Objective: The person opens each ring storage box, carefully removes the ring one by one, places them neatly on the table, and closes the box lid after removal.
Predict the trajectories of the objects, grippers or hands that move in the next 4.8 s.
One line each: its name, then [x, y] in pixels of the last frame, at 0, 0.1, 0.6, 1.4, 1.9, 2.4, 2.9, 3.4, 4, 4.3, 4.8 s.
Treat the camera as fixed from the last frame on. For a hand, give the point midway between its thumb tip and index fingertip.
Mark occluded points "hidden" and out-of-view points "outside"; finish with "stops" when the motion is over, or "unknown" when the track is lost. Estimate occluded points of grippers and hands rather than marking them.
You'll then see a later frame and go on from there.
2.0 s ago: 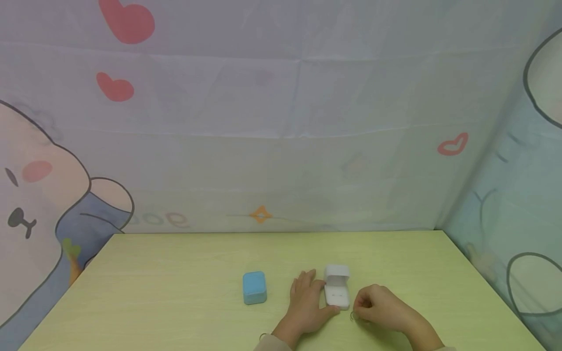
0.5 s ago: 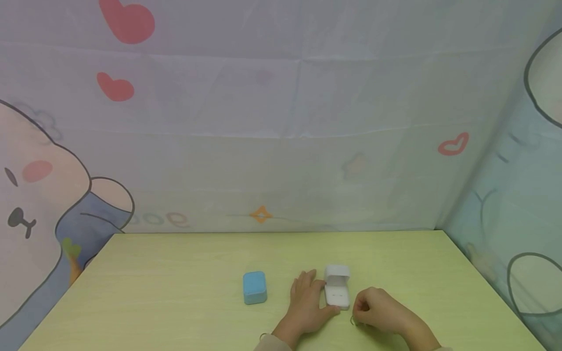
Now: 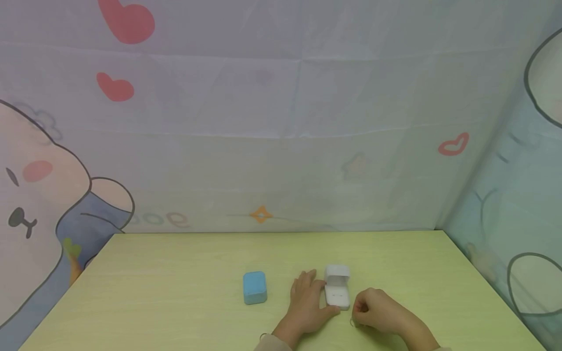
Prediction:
right hand: [348, 310] [349, 310] [348, 312] [350, 313] [351, 313] [349, 315] [349, 314] [343, 304] [343, 298] [342, 294] [340, 281]

